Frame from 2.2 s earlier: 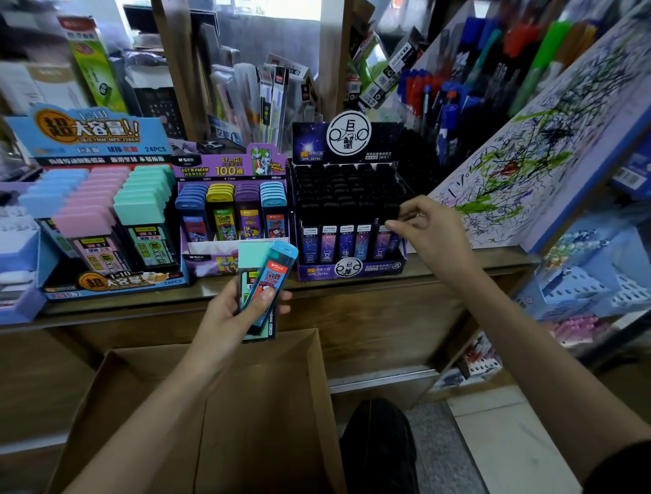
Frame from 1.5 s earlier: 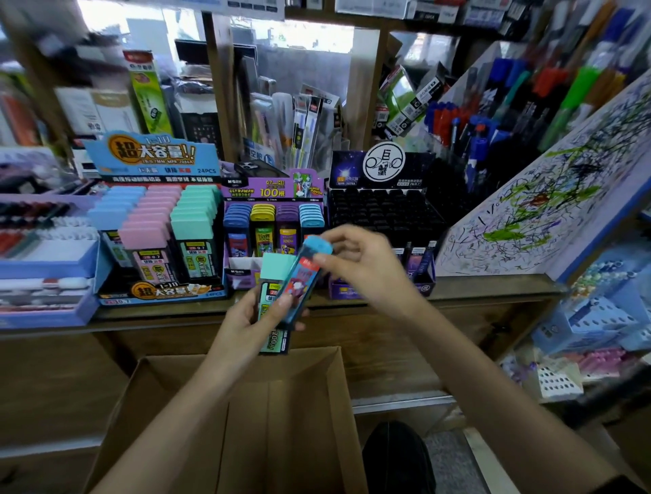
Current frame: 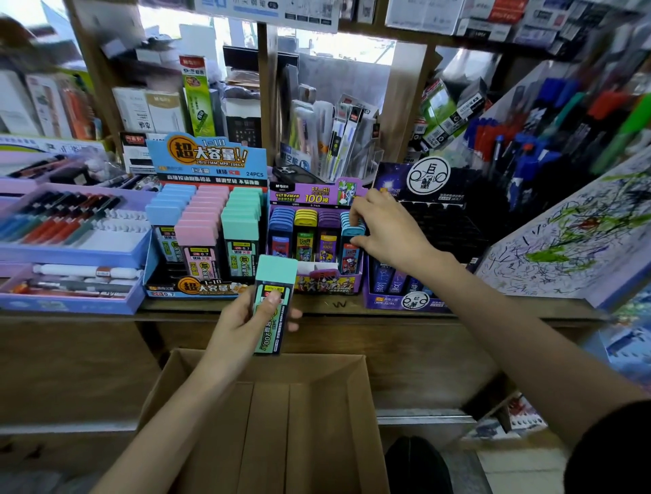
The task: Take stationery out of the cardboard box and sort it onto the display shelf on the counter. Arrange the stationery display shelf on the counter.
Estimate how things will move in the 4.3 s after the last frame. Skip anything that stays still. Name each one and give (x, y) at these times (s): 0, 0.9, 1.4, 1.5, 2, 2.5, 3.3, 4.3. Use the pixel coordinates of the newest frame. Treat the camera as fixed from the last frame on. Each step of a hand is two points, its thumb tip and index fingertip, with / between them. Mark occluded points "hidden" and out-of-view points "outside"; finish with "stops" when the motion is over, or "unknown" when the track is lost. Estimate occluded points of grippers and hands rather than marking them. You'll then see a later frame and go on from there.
blue lead refill case with red label: (350, 247) (358, 266) (358, 266) (358, 266) (356, 265) (351, 255) stops
mint-green capped lead refill case: (271, 304) (238, 237) (236, 258) stops
left hand: (275, 293)/(287, 283) (200, 301)/(189, 272) (193, 304)/(187, 273) (194, 305)/(187, 273) (268, 296)/(275, 274) (303, 294)/(308, 264) (341, 275)/(350, 254) (413, 224)/(380, 198)
right hand: (349, 238)/(354, 220) (247, 212)/(249, 201) (239, 242)/(241, 224) (246, 242)/(250, 228) (340, 256)/(335, 226) (345, 237)/(341, 235) (423, 206)/(422, 188) (455, 218)/(460, 203)

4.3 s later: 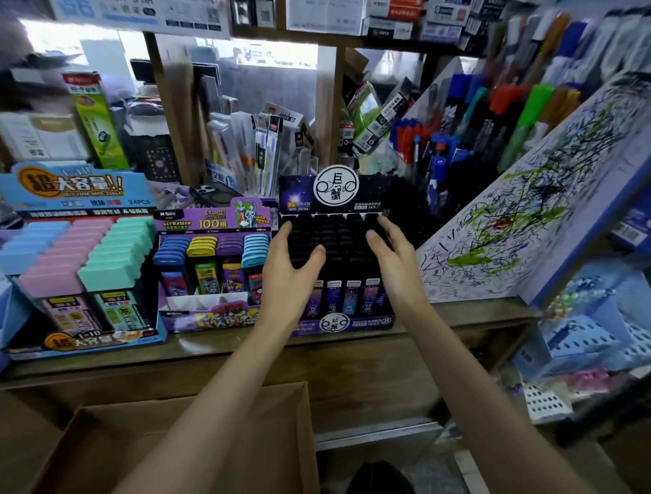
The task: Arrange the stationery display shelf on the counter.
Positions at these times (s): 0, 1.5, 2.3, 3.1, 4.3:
left hand: (319, 242)/(286, 215) (222, 265)/(227, 245) (117, 292)/(115, 258) (27, 247)/(18, 218) (37, 246)/(25, 224)
right hand: (368, 230)/(377, 211) (286, 251)/(284, 225) (248, 251)/(250, 235) (70, 250)/(85, 216) (95, 237)/(103, 217)

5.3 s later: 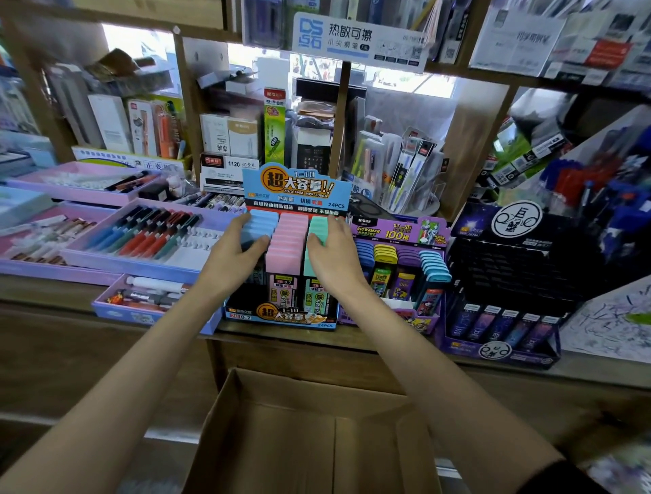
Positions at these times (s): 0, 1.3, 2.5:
left hand: (266, 233)/(249, 210) (295, 277)/(299, 251) (298, 289)/(303, 257)
right hand: (311, 232)/(327, 214) (427, 275)/(423, 260) (435, 289)/(433, 267)

